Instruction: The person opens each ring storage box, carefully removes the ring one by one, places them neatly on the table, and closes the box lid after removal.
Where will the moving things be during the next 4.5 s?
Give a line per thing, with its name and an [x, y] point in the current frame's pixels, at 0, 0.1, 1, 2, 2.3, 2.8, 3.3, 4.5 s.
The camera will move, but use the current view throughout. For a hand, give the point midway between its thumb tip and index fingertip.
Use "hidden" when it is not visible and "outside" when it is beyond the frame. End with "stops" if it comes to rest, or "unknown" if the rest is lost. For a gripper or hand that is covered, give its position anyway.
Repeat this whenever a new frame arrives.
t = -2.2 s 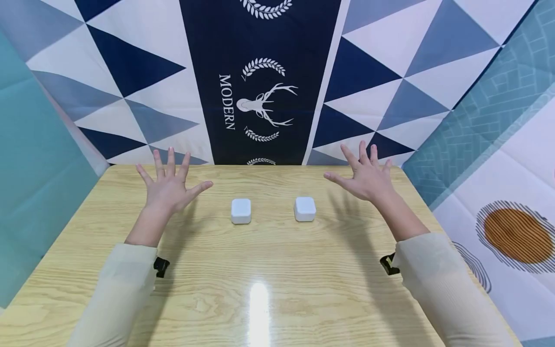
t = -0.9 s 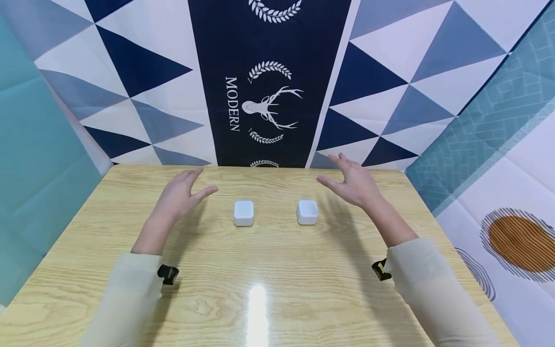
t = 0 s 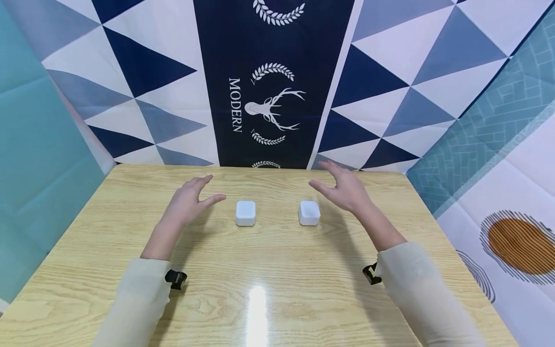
right hand: [324, 172] [323, 172] [313, 181] [299, 190] [294, 193] [287, 198] [281, 202] [267, 209]

